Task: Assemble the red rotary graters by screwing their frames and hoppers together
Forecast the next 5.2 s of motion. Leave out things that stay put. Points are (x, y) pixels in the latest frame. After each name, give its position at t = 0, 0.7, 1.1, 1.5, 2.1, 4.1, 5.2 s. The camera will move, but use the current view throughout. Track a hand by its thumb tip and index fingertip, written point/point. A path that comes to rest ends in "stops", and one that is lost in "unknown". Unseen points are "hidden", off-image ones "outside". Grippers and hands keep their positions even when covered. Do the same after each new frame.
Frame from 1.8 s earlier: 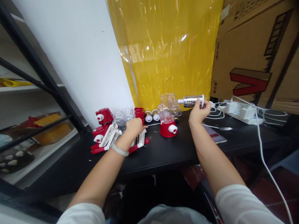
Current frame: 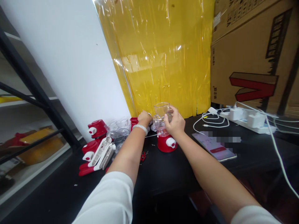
clear plastic grater hopper: (162, 118) (163, 118) (162, 119) (162, 118) (161, 119) (170, 119) (164, 124)
red grater base with white knob: (167, 143) (167, 143) (167, 143) (168, 143) (167, 142) (90, 134) (89, 140)
left hand: (152, 117)/(146, 114) (151, 112)/(146, 112) (158, 143)/(157, 133) (163, 146)/(161, 136) (163, 147)/(162, 136) (98, 131)/(85, 127) (97, 136)/(79, 136)
right hand: (165, 115)/(169, 106) (165, 115)/(169, 106) (159, 115)/(169, 105) (157, 114)/(168, 105) (158, 114)/(166, 108) (177, 107)/(174, 110) (164, 114)/(166, 114)

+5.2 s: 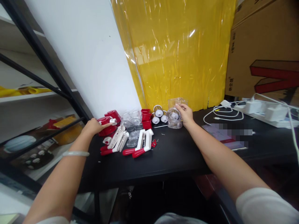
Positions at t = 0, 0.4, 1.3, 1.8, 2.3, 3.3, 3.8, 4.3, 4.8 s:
clear plastic grater hopper: (175, 113) (181, 109) (205, 102) (197, 105) (192, 106) (191, 105) (190, 105) (191, 105) (189, 108)
left hand: (113, 123)/(98, 123) (114, 112)/(100, 104) (145, 126)/(141, 123) (143, 126)/(140, 123) (144, 127)/(140, 124) (144, 127)/(140, 123) (144, 127)/(140, 124) (143, 127)/(140, 124) (143, 130)/(141, 135)
right hand: (175, 105)/(176, 105) (177, 100)/(186, 92) (203, 96)/(205, 89) (198, 102)/(197, 95) (192, 95)/(190, 99) (178, 104)/(190, 94) (176, 108)/(183, 99) (175, 108)/(185, 95) (153, 136)/(147, 128)

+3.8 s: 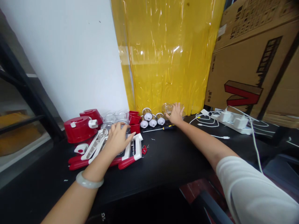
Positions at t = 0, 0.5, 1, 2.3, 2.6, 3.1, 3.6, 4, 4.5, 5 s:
white crank handle with red grip: (138, 147) (138, 147) (138, 149) (157, 131) (157, 131) (157, 131) (157, 131) (157, 133) (156, 136) (155, 137)
left hand: (134, 132)/(129, 127) (133, 132)/(129, 128) (132, 135)/(129, 141) (131, 144)/(129, 139) (131, 143)/(127, 138) (131, 143)/(127, 144) (130, 144)/(127, 143) (130, 145)/(127, 136) (129, 144)/(128, 135) (131, 144)/(125, 135)
right hand: (166, 113)/(173, 105) (166, 113)/(175, 101) (143, 141)/(136, 133) (157, 126)/(155, 119) (158, 126)/(156, 120) (158, 126)/(156, 120) (158, 126)/(156, 119) (158, 127)/(156, 121) (157, 128)/(155, 122) (157, 129)/(154, 123)

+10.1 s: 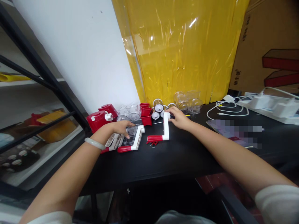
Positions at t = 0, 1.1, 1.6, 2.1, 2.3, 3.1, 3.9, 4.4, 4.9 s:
white crank handle with red grip: (166, 129) (167, 129) (167, 128) (166, 128) (166, 129) (150, 116) (146, 120) (132, 113) (124, 112)
black and yellow screwdriver: (160, 123) (160, 123) (160, 123) (160, 123) (160, 123) (160, 123) (175, 117) (171, 108) (162, 108)
left hand: (128, 138)/(136, 126) (128, 132)/(128, 129) (128, 143)/(130, 144) (129, 144)/(132, 142) (128, 143)/(131, 143) (151, 122)/(151, 120) (148, 121)/(148, 116) (137, 114)/(136, 114) (132, 111)/(130, 113)
right hand: (168, 120)/(164, 113) (168, 119)/(164, 113) (168, 120)/(164, 113) (169, 119)/(164, 113) (169, 119)/(164, 113) (167, 108)/(164, 100) (181, 119)/(177, 117) (178, 112)/(175, 108) (169, 112)/(168, 110)

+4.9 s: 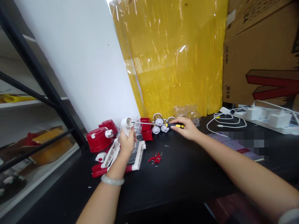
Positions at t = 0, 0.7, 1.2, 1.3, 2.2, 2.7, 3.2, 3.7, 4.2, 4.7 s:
white crank handle with red grip: (126, 128) (129, 129) (130, 129) (130, 129) (132, 128) (131, 128) (132, 128) stops
right hand: (171, 127)/(169, 125) (173, 126)/(170, 123) (173, 126)/(170, 122) (173, 126)/(170, 122) (179, 113)/(177, 116) (176, 115)/(178, 122) (175, 117)/(178, 122) (176, 117)/(178, 119) (175, 119)/(177, 118) (176, 117)/(178, 126)

